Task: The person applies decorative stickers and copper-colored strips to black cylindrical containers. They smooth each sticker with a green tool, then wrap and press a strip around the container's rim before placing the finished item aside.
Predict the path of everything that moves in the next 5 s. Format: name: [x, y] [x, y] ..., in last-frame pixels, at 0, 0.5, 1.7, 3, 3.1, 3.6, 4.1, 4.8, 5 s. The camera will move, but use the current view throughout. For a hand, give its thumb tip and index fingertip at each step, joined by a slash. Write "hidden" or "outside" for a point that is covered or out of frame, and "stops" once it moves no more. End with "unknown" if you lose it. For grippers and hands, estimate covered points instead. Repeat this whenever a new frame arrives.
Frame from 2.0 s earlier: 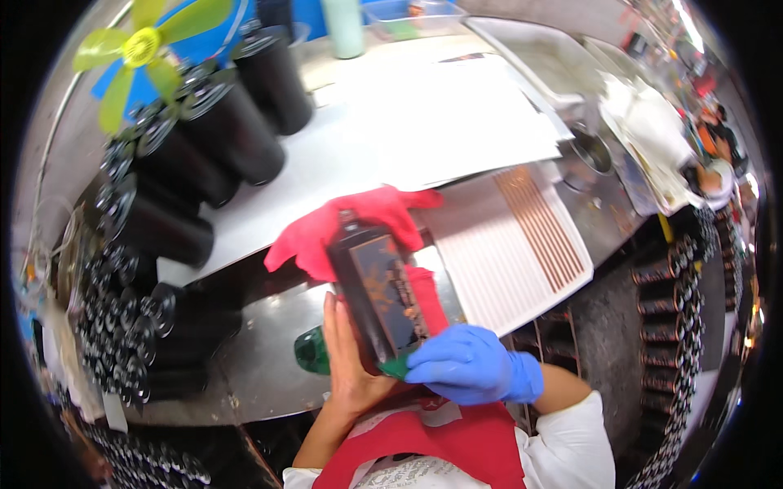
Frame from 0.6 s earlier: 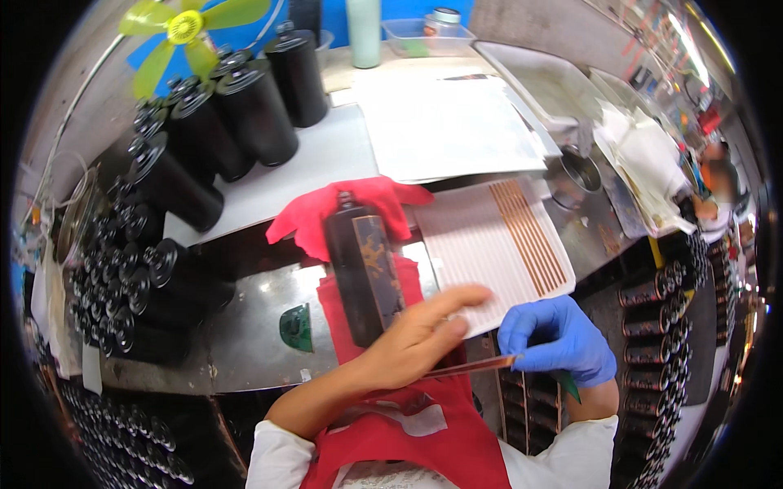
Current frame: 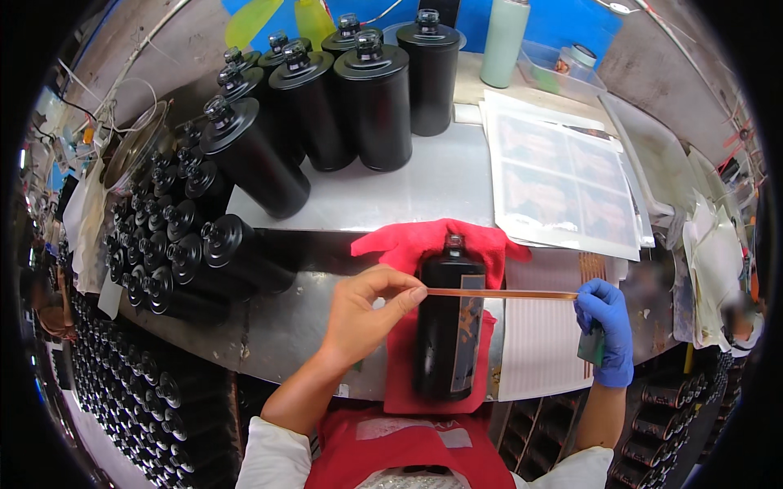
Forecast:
green scraper: [591, 345] [586, 325] [571, 318] [511, 326] [510, 326] [502, 325] [525, 336] stops
copper strip: [502, 293] [504, 275] [497, 274] [450, 273] [448, 273] [444, 273] [458, 270] stops
left hand: [422, 297]/[419, 293] [434, 272]/[430, 269] [425, 269]/[413, 265] [451, 415]/[442, 360] [458, 403]/[462, 360] [445, 414]/[438, 355] [432, 257]/[402, 211] [449, 266]/[414, 207] [450, 262]/[408, 207]
right hand: [581, 299]/[583, 302] [578, 277]/[581, 283] [565, 274]/[564, 280] [484, 274]/[485, 280] [483, 273]/[484, 279] [479, 270]/[482, 275] [517, 281]/[513, 289] [505, 287]/[501, 295] [508, 284]/[503, 293]

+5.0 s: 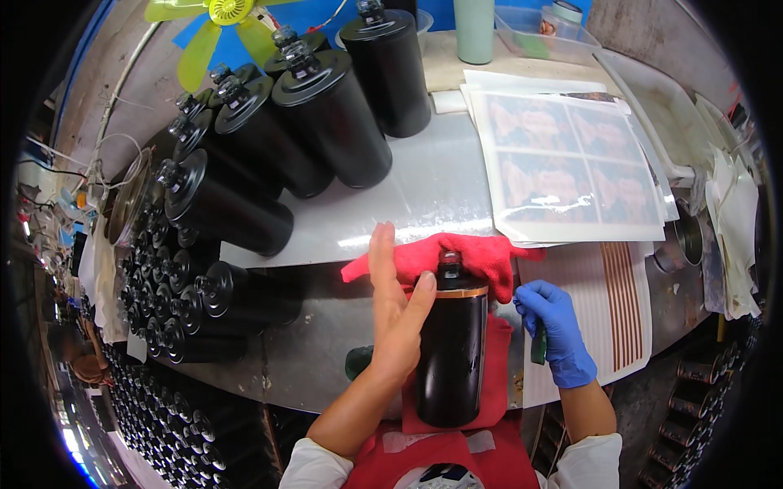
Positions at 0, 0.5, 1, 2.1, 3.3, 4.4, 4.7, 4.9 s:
black bottle with decorative label: [451, 345] [452, 346] [436, 341] [446, 345] [450, 350] stops
green scraper: [538, 344] [538, 345] [456, 297] [517, 311] [496, 305] [597, 444] [598, 477] outside
copper strip: [456, 293] [460, 290] [422, 292] [449, 287] [450, 289] [451, 286] [444, 288] [444, 288]
copper strip: hidden hidden hidden hidden hidden [610, 361] outside [523, 481]
left hand: [447, 283]/[393, 227] [457, 283]/[396, 226] [495, 422]/[460, 360] [454, 426]/[432, 369] [460, 418]/[422, 366] [458, 419]/[423, 361] outside/[534, 466] [462, 482]/[459, 479]
right hand: [521, 290]/[517, 299] [557, 300]/[527, 310] [472, 295]/[478, 263] [514, 293]/[522, 269] [506, 289]/[515, 265] [610, 404]/[608, 404] outside [576, 480]/[590, 471]

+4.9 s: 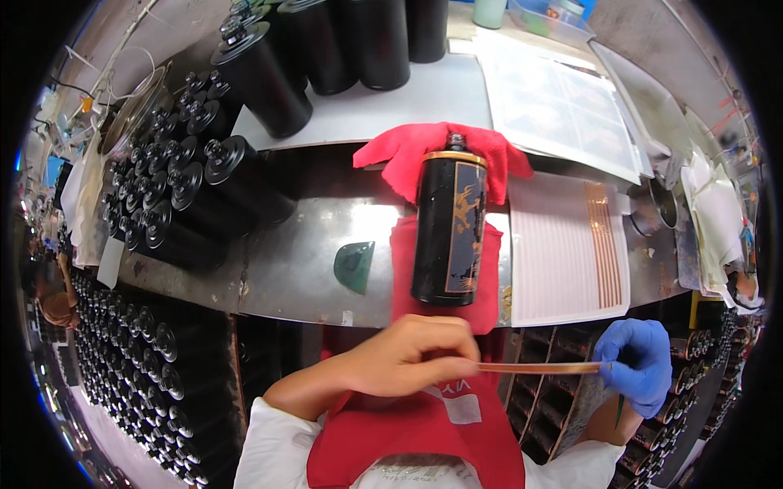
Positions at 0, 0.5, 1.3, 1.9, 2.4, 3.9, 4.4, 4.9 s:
green scraper: [620, 406] [602, 343] [602, 343] [602, 337] [582, 325] [515, 346] [497, 348] [502, 346]
copper strip: [538, 368] [504, 309] [505, 311] [510, 312] [513, 309] [458, 312] [441, 307] [442, 310]
left hand: [472, 366]/[466, 368] [420, 304]/[416, 302] [423, 300]/[415, 300] [433, 308]/[415, 285] [478, 335]/[494, 260] [461, 310]/[468, 237] [454, 312]/[427, 223] [448, 315]/[420, 220]
right hand: [594, 371]/[604, 363] [585, 308]/[587, 312] [586, 308]/[589, 313] [588, 305]/[589, 310] [564, 292]/[566, 297] [489, 307]/[487, 309] [469, 306]/[471, 308] [477, 302]/[479, 303]

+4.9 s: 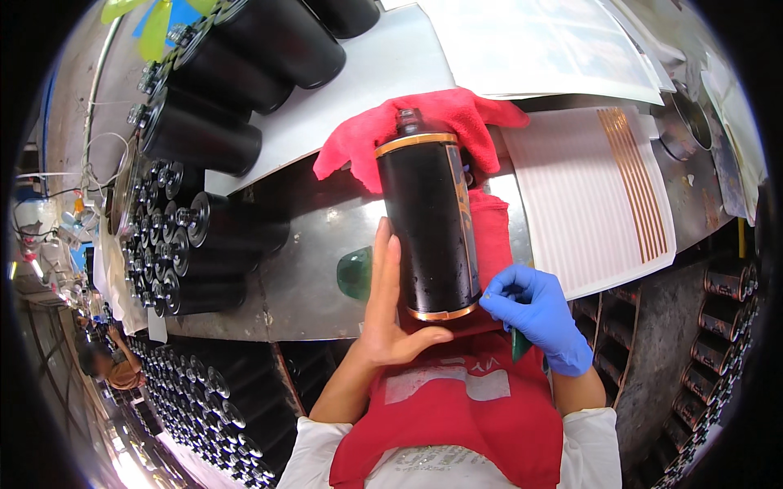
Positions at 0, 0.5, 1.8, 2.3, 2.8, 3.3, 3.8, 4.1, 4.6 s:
black bottle with decorative label: [428, 220] [432, 218] [433, 219] [424, 208] [423, 204] [422, 200] [421, 195] [428, 214] [437, 215]
green scraper: [520, 344] [515, 345] [490, 360] [488, 342] [481, 336] [475, 331] [470, 326] [498, 354] [507, 362]
copper strip: [417, 141] [418, 139] [418, 140] [404, 132] [405, 128] [405, 123] [406, 119] [414, 138] [422, 141]
copper strip: [445, 314] [453, 312] [431, 314] [440, 297] [441, 291] [442, 286] [443, 280] [448, 307] [465, 309]
left hand: [449, 323]/[386, 232] [441, 309]/[388, 224] [448, 325]/[414, 235] [429, 306]/[446, 277] [470, 319]/[493, 305] [472, 319]/[495, 309] [431, 293]/[454, 277] [434, 318]/[446, 298] [442, 320]/[457, 313]
right hand: [483, 298]/[488, 296] [478, 300]/[484, 296] [461, 314]/[471, 305] [468, 290]/[473, 284] [457, 256]/[461, 253] [452, 229]/[458, 231] [470, 271]/[466, 262] [482, 296]/[479, 294] [495, 303]/[494, 301]

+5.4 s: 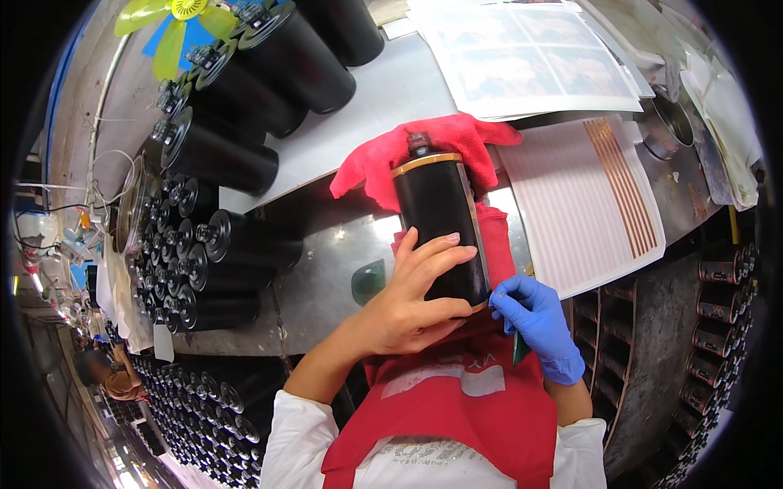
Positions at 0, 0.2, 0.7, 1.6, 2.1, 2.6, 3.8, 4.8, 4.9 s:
green scraper: [520, 348] [520, 349] [494, 354] [513, 353] [510, 346] [508, 344] [537, 315] [501, 319] [503, 315]
copper strip: [475, 308] [465, 310] [451, 311] [452, 312] [455, 310] [454, 309] [459, 311] [451, 312] [449, 315]
left hand: [452, 322]/[465, 313] [452, 322]/[463, 311] [457, 320]/[446, 263] [452, 321]/[441, 258] [462, 303]/[442, 243] [469, 301]/[436, 238] [474, 303]/[436, 236] [460, 302]/[410, 239] [452, 312]/[398, 241]
right hand: [494, 298]/[492, 298] [493, 298]/[493, 297] [480, 311]/[487, 299] [503, 299]/[507, 301] [490, 293]/[494, 292] [489, 290]/[493, 291] [539, 296]/[550, 277] [498, 306]/[509, 284] [501, 301]/[509, 280]

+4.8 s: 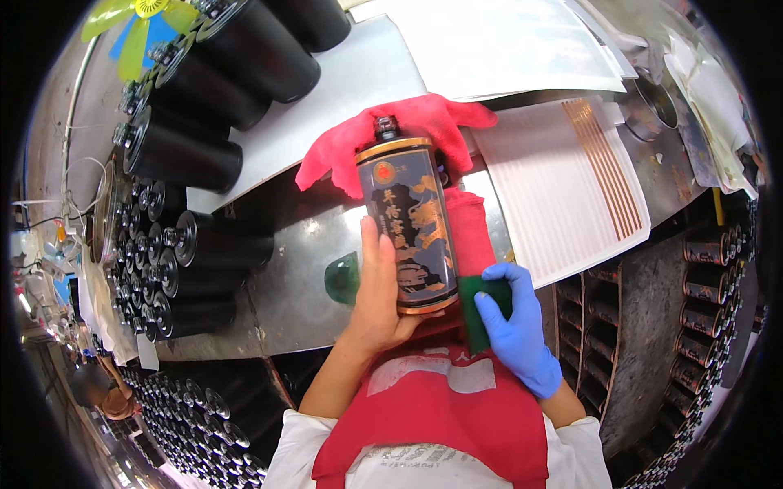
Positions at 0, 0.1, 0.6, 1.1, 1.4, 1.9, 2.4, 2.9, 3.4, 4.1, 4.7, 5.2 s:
black bottle with decorative label: [409, 222] [409, 224] [404, 223] [408, 223] [410, 221] [410, 222] [411, 219] [410, 222] [410, 222] [450, 276] [649, 435] [652, 431]
green scraper: [483, 311] [484, 307] [477, 315] [472, 317] [496, 306] [493, 310] [476, 302] [527, 285] [540, 249] [540, 294] [646, 454] [653, 445]
left hand: [439, 295]/[381, 232] [431, 305]/[369, 234] [445, 301]/[405, 239] [438, 294]/[411, 233] [432, 302]/[372, 233] [433, 308]/[368, 243] [445, 326]/[453, 315] [386, 325]/[383, 318] [416, 317]/[379, 284] [364, 388]/[341, 330] [554, 286]/[571, 269] [553, 270]/[570, 256]
right hand: [479, 297]/[490, 274] [482, 292]/[489, 269] [474, 299]/[483, 276] [468, 302]/[477, 278] [496, 289]/[506, 268] [493, 293]/[499, 273] [474, 284]/[473, 266] [532, 271]/[533, 245] [534, 184]/[532, 213] [511, 245]/[519, 229] [666, 448]/[660, 453] [668, 445]/[663, 450]

